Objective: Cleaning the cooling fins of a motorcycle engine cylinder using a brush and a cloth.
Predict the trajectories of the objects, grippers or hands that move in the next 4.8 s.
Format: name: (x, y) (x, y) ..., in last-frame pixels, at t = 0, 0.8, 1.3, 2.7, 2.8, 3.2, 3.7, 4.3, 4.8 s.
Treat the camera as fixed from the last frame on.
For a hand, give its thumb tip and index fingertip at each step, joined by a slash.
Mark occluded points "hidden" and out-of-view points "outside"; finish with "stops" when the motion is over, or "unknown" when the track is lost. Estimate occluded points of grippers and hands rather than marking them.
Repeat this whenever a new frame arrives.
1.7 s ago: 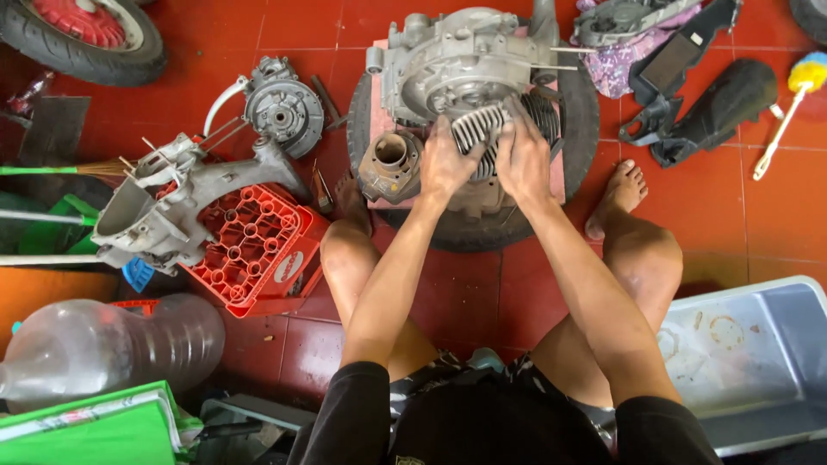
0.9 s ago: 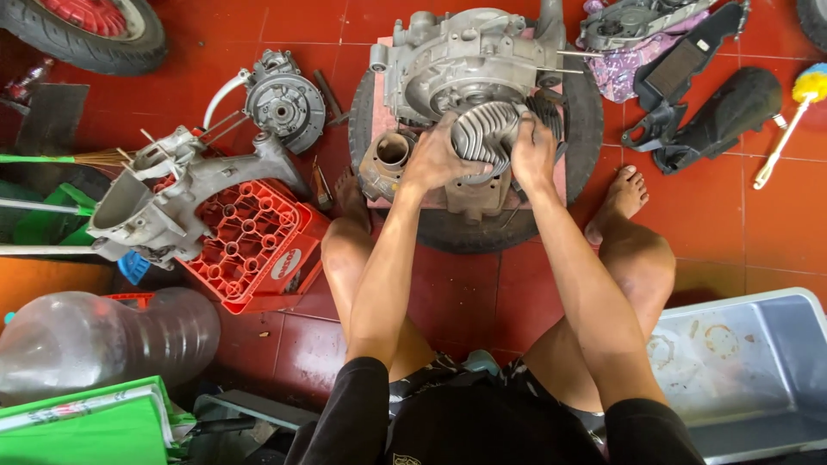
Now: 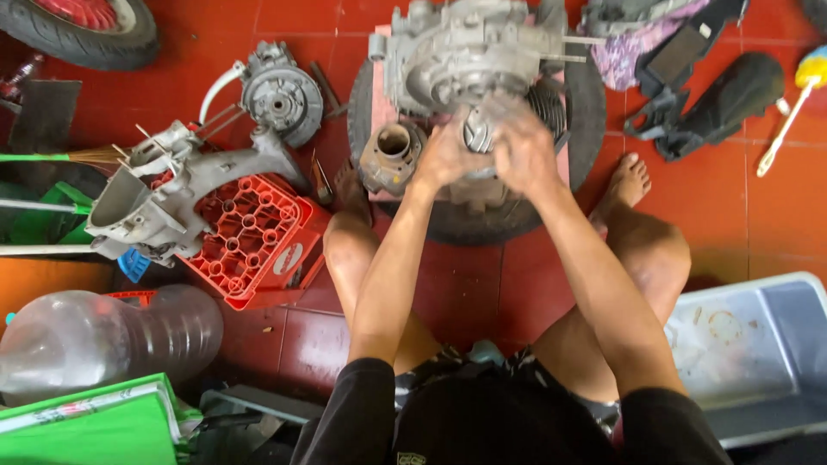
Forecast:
left hand: (495, 159)/(475, 125) (499, 160)/(480, 118) (498, 159)/(477, 113) (492, 159)/(476, 113) (495, 160)/(477, 120) (494, 158)/(475, 120) (483, 173)/(459, 128) (487, 162)/(469, 127) (479, 162)/(466, 127)
right hand: (500, 130)/(483, 107) (505, 119)/(499, 120) (495, 129)/(480, 107) (487, 128)/(479, 105) (509, 114)/(505, 109) (501, 122)/(501, 111) (487, 114)/(483, 101) (515, 106)/(508, 122) (470, 142)/(463, 121)

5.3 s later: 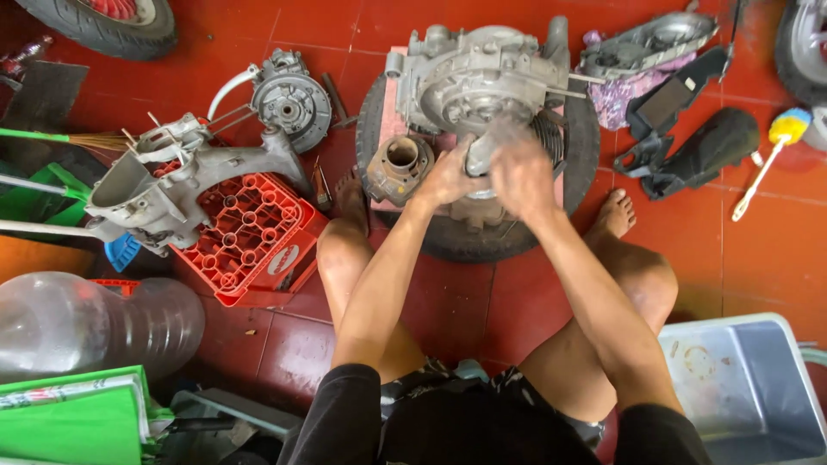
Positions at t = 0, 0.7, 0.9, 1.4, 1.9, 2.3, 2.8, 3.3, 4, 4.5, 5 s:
right hand: (481, 142)/(489, 148) (501, 148)/(502, 138) (487, 165)/(480, 145) (504, 150)/(506, 148) (486, 148)/(490, 131) (492, 144)/(499, 130) (503, 135)/(509, 137) (495, 156)/(491, 138) (502, 136)/(499, 122) (485, 157)/(482, 144) (480, 165)/(470, 144)

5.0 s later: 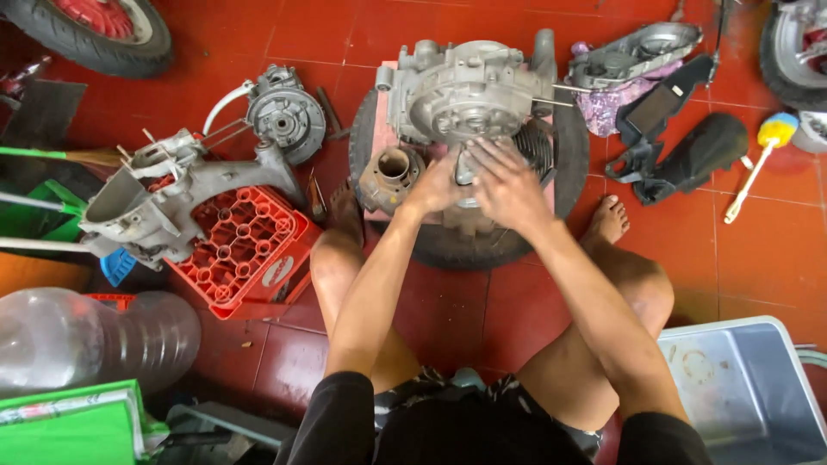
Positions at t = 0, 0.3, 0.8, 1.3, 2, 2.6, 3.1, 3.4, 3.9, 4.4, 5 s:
silver finned engine cylinder: (467, 169) (470, 170) (473, 167) (477, 166) (479, 167) (483, 164) (479, 169) (484, 169) (482, 159) (486, 161) (477, 165)
small gray cloth scrap: hidden hidden hidden (505, 143) (510, 140) (513, 138) (516, 143) (517, 145) (525, 135) (513, 133) (488, 152)
left hand: (481, 192)/(471, 157) (483, 192)/(468, 156) (485, 192)/(470, 150) (487, 190)/(467, 151) (489, 192)/(468, 153) (492, 188)/(473, 152) (489, 188)/(473, 153) (492, 192)/(476, 152) (486, 190)/(468, 159) (496, 179)/(471, 161) (495, 177)/(474, 149)
right hand: (474, 175)/(464, 154) (480, 171)/(477, 158) (489, 159)/(490, 141) (505, 148)/(497, 135) (509, 155)/(500, 154) (516, 149)/(507, 142) (499, 165)/(487, 142) (521, 154)/(512, 158) (528, 141)/(517, 154) (518, 134)/(507, 135) (485, 151)/(480, 147)

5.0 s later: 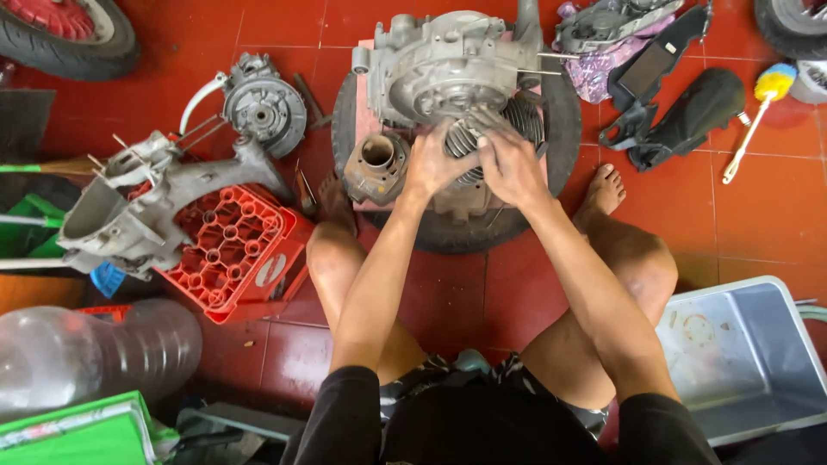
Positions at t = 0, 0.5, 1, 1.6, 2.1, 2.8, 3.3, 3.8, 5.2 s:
small gray cloth scrap: (476, 133) hidden hidden (488, 118) (494, 109) hidden hidden (479, 133) hidden
right hand: (472, 133)/(467, 128) (484, 137)/(482, 133) (491, 128)/(494, 120) (490, 129)/(490, 131) (496, 117)/(498, 116) (478, 142)/(479, 139) (485, 129)/(487, 120) (481, 146)/(477, 138) (464, 134)/(466, 126)

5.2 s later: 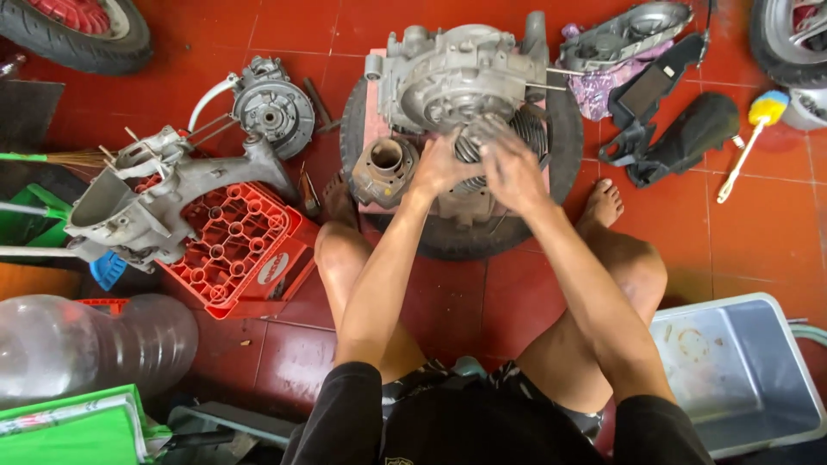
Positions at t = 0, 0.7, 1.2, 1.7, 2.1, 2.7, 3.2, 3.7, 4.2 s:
small gray cloth scrap: hidden hidden hidden hidden hidden (469, 138) (486, 129) (502, 121) hidden
right hand: (471, 139)/(472, 132) (489, 134)/(490, 128) (486, 135)/(486, 119) (478, 154)/(480, 144) (467, 157)/(473, 150) (465, 154)/(473, 153) (490, 147)/(490, 145) (498, 133)/(502, 129) (483, 154)/(483, 146)

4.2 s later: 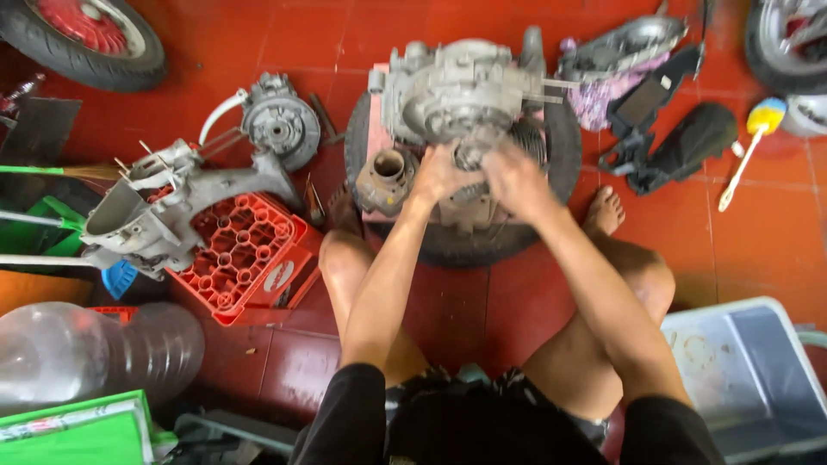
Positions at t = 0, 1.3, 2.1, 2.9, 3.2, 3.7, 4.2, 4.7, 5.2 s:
small gray cloth scrap: hidden (507, 129) hidden (500, 142) hidden hidden hidden (495, 141) (505, 134)
right hand: (481, 164)/(481, 156) (509, 137)/(503, 134) (488, 156)/(486, 147) (499, 155)/(500, 148) (487, 161)/(491, 162) (501, 147)/(502, 139) (477, 168)/(480, 163) (498, 155)/(498, 162) (509, 143)/(505, 147)

